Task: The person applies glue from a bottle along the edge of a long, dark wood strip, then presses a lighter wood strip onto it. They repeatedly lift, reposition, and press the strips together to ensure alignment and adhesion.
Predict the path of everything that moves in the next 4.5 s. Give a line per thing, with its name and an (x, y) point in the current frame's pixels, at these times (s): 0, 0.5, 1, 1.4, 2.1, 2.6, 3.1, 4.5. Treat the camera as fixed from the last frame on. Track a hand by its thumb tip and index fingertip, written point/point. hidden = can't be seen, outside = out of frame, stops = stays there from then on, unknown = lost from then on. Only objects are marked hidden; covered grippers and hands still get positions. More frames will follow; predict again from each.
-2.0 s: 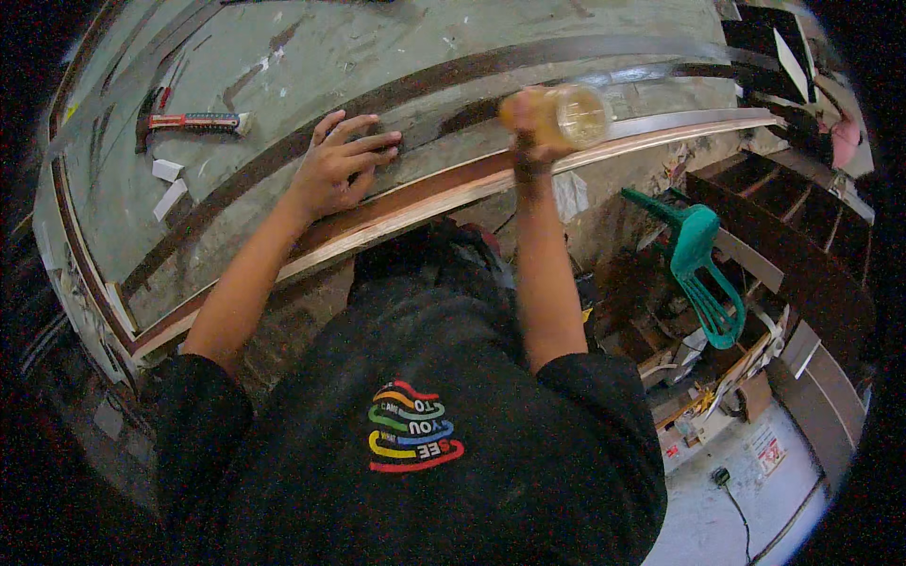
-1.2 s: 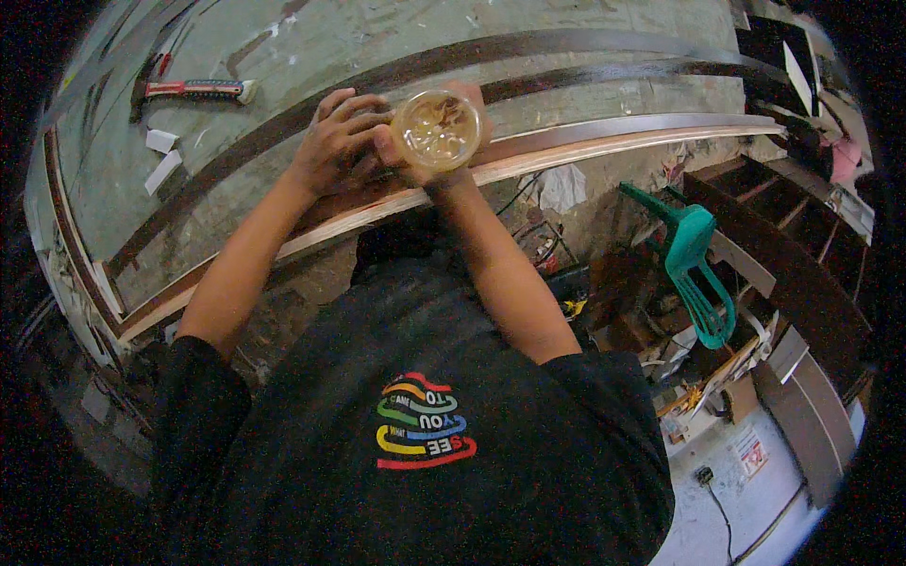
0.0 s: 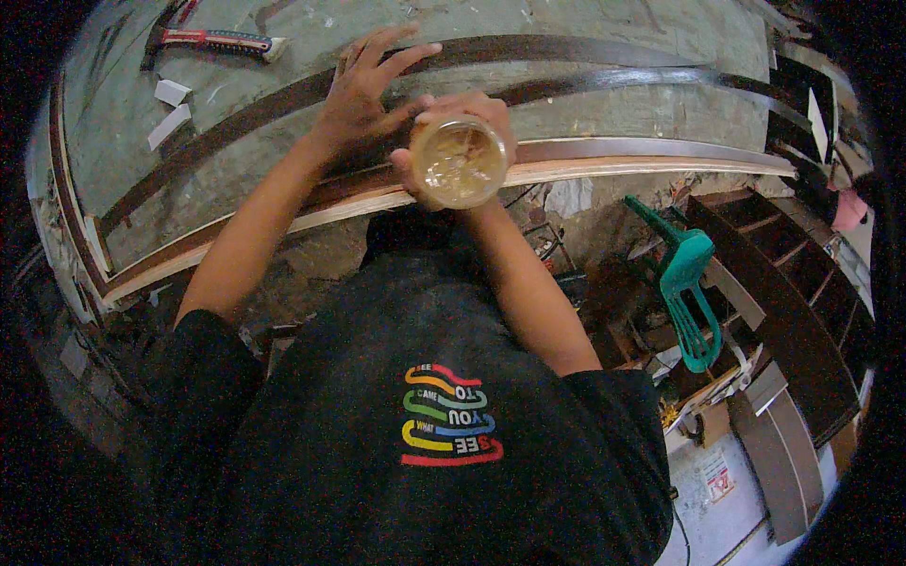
plastic bottle of amber glue with green cap: (456, 158) (490, 137) (518, 113) (582, 117) (477, 202) (746, 166) (683, 90) (455, 68)
left hand: (419, 93)/(434, 52) (418, 103)/(449, 59) (408, 86)/(453, 50) (410, 101)/(453, 69) (410, 110)/(446, 72) (427, 120)/(447, 65) (463, 177)/(503, 131) (444, 81)/(446, 14)
right hand: (387, 145)/(434, 107) (435, 120)/(473, 84) (553, 91)/(510, 78) (616, 117)/(600, 75) (446, 164)/(440, 131) (763, 181)/(764, 130) (657, 64)/(694, 79) (414, 82)/(444, 44)

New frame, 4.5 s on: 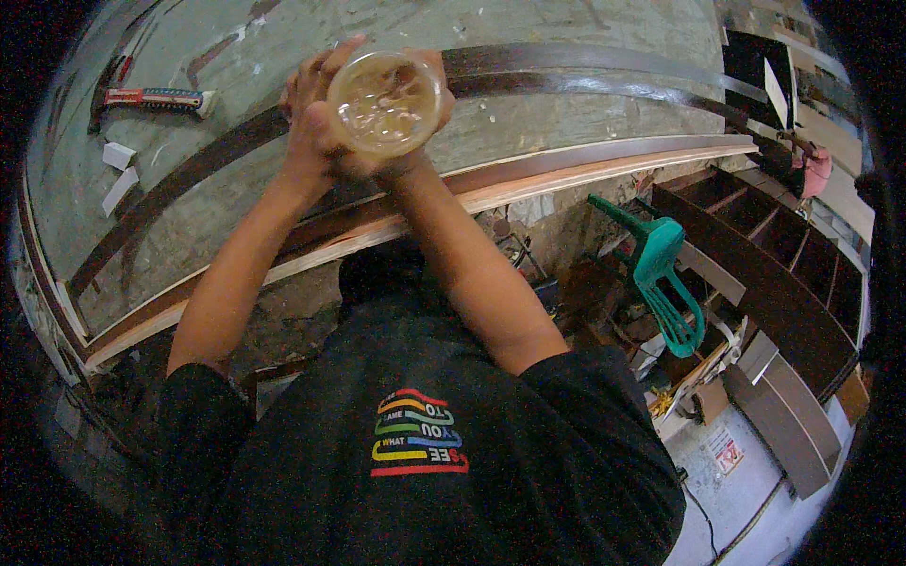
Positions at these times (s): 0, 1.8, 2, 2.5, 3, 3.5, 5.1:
plastic bottle of amber glue with green cap: (385, 103) (443, 107) (358, 125) (395, 136) (588, 88) (465, 120) (717, 110)
left hand: (377, 117)/(369, 47) (393, 111)/(378, 45) (379, 96)/(370, 40) (369, 102)/(367, 43) (346, 102)/(374, 45) (345, 108)/(392, 80) (300, 122)/(330, 88)
right hand: (342, 125)/(372, 79) (422, 109)/(468, 60) (325, 133)/(376, 67) (331, 127)/(359, 99) (534, 76)/(565, 65) (431, 90)/(451, 76) (685, 108)/(663, 84)

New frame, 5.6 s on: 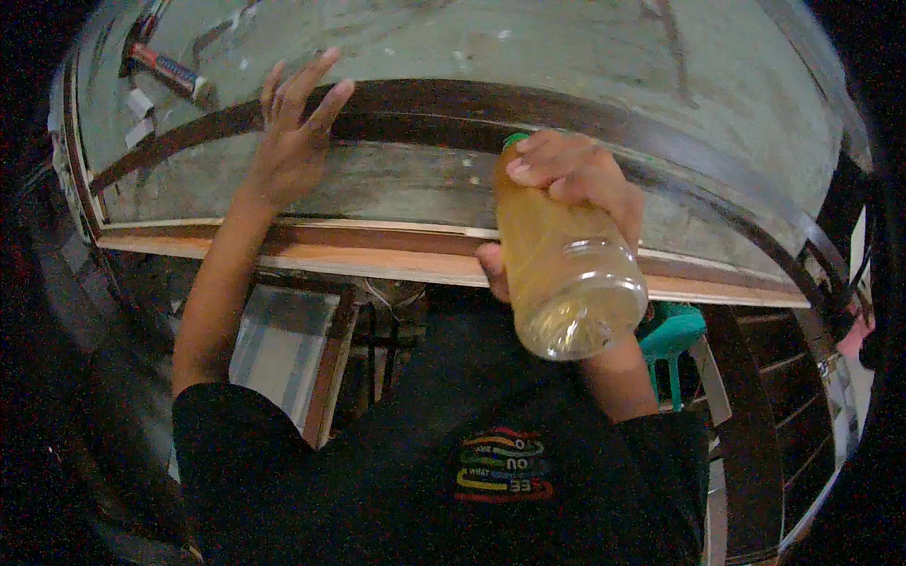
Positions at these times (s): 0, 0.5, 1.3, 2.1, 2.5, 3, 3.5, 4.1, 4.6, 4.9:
plastic bottle of amber glue with green cap: (563, 255) (229, 225) (734, 135) (775, 104) (809, 116) stops
long dark wood veneer strip: (446, 96) (446, 96) (446, 96) (490, 55) (488, 49) outside outside hidden hidden (838, 351)
left hand: (320, 117)/(353, 84) (342, 121)/(347, 74) (330, 120)/(349, 62) (328, 114)/(340, 77) (328, 103)/(329, 68) (246, 83)/(219, 29) unknown
right hand: (470, 240)/(548, 182) (373, 202)/(428, 125) (770, 113)/(724, 91) (763, 97)/(726, 61) (753, 125)/(717, 91) (662, 253)/(679, 243) (530, 533)/(637, 368) unknown

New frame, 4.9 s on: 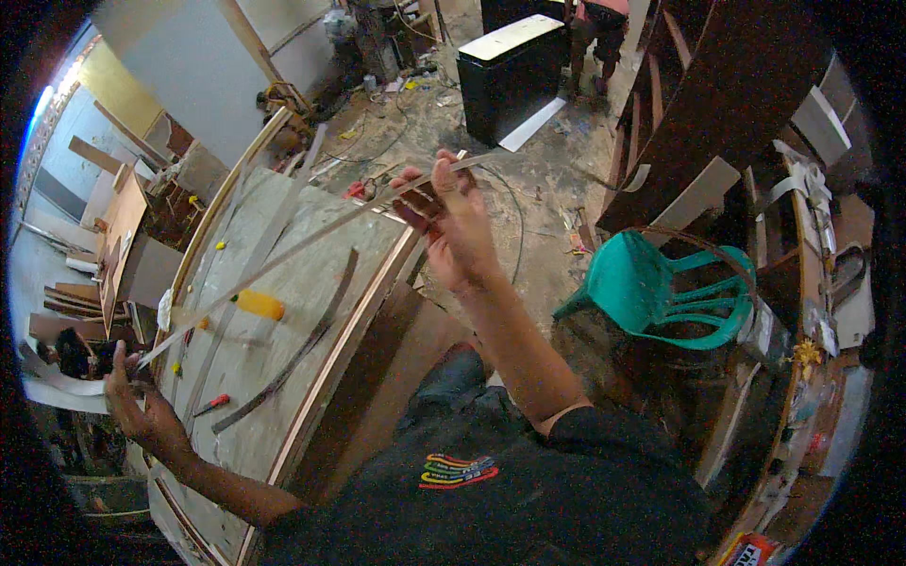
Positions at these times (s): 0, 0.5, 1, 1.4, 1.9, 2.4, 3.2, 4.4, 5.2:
long dark wood veneer strip: (354, 212) (414, 148) (430, 102) (414, 78) (359, 84) (294, 97) (206, 116) (229, 211) (241, 211)
left hand: (137, 366)/(120, 346) (215, 207)/(206, 216) (324, 87)/(308, 92) (341, 63)/(330, 69) (314, 70)/(302, 78) (273, 92)/(258, 107) (230, 106)/(215, 115) (269, 163)/(282, 156) (303, 115)/(305, 115)
right hand: (447, 162)/(441, 155) (460, 94)/(452, 102) (456, 77)/(448, 85) (428, 67)/(420, 76) (367, 61)/(363, 70) (309, 86)/(308, 94) (200, 115)/(188, 119) (184, 194)/(186, 208) (180, 211)/(182, 219)

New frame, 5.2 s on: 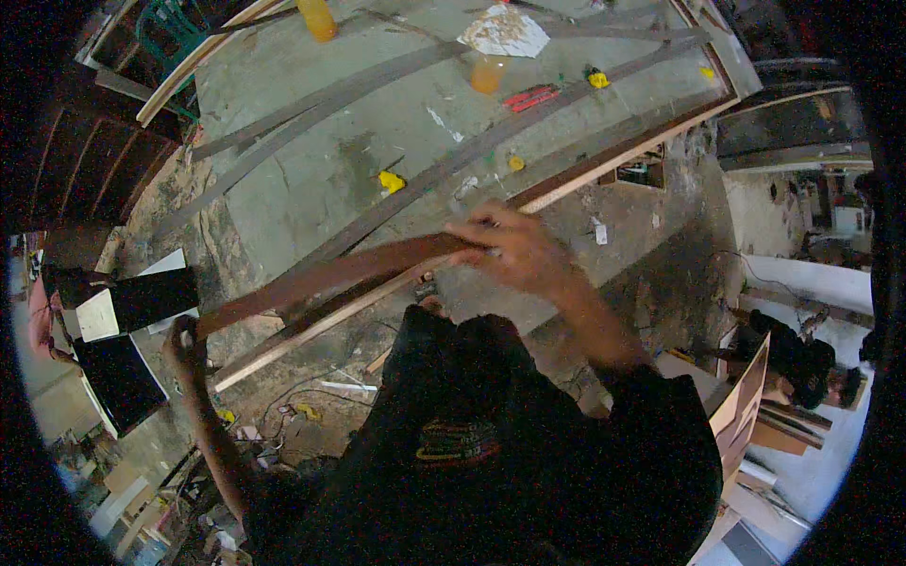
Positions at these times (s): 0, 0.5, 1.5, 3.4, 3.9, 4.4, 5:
long dark wood veneer strip: (368, 263) (454, 218) (606, 115) (663, 130) (660, 137) (666, 152) (660, 154)
left hand: (199, 336)/(191, 327) (267, 291)/(258, 278) (489, 166)/(465, 178) (544, 180)/(528, 172) (516, 191)/(493, 193) (523, 220)/(502, 208) (540, 208)/(512, 195)
right hand: (459, 267)/(453, 237) (572, 202)/(567, 197) (660, 94)/(666, 97) (718, 114)/(713, 102) (716, 109)/(714, 104) (717, 119)/(712, 111) (703, 127)/(704, 114)

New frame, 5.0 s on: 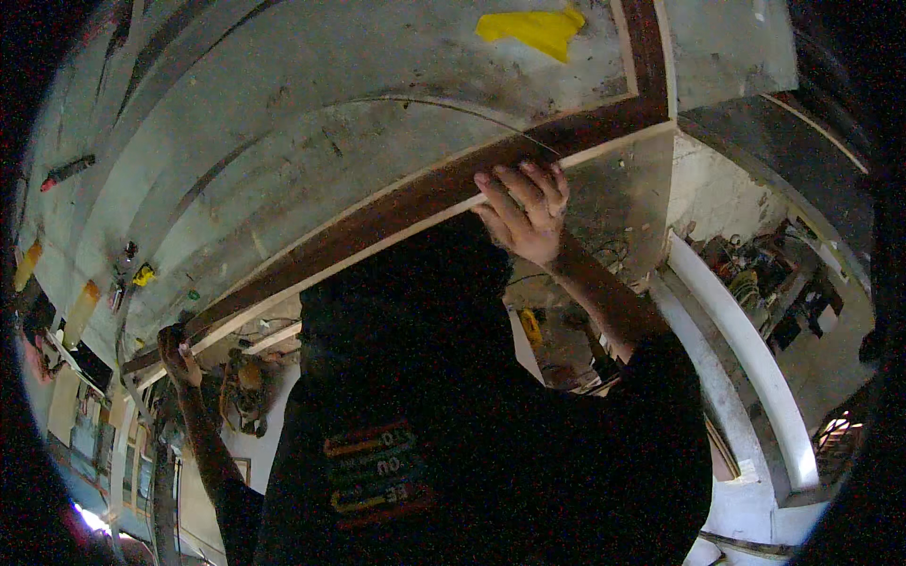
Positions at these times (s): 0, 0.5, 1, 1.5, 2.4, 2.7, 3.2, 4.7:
long dark wood veneer strip: (368, 226) (329, 231) (300, 261) (294, 261) (244, 292) (244, 294) (256, 300) (201, 314)
left hand: (184, 343)/(169, 327) (180, 332)/(175, 320) (190, 338)/(178, 324) (190, 336)/(177, 323) (207, 330)/(189, 328) (205, 333)/(187, 328) (249, 320)/(230, 313) (206, 329)/(187, 319)
right hand: (476, 204)/(478, 183) (487, 188)/(475, 169) (418, 231)/(405, 201) (415, 220)/(405, 202) (350, 258)/(327, 235) (290, 297)/(260, 281) (288, 301)/(263, 288) (232, 312)/(218, 301)

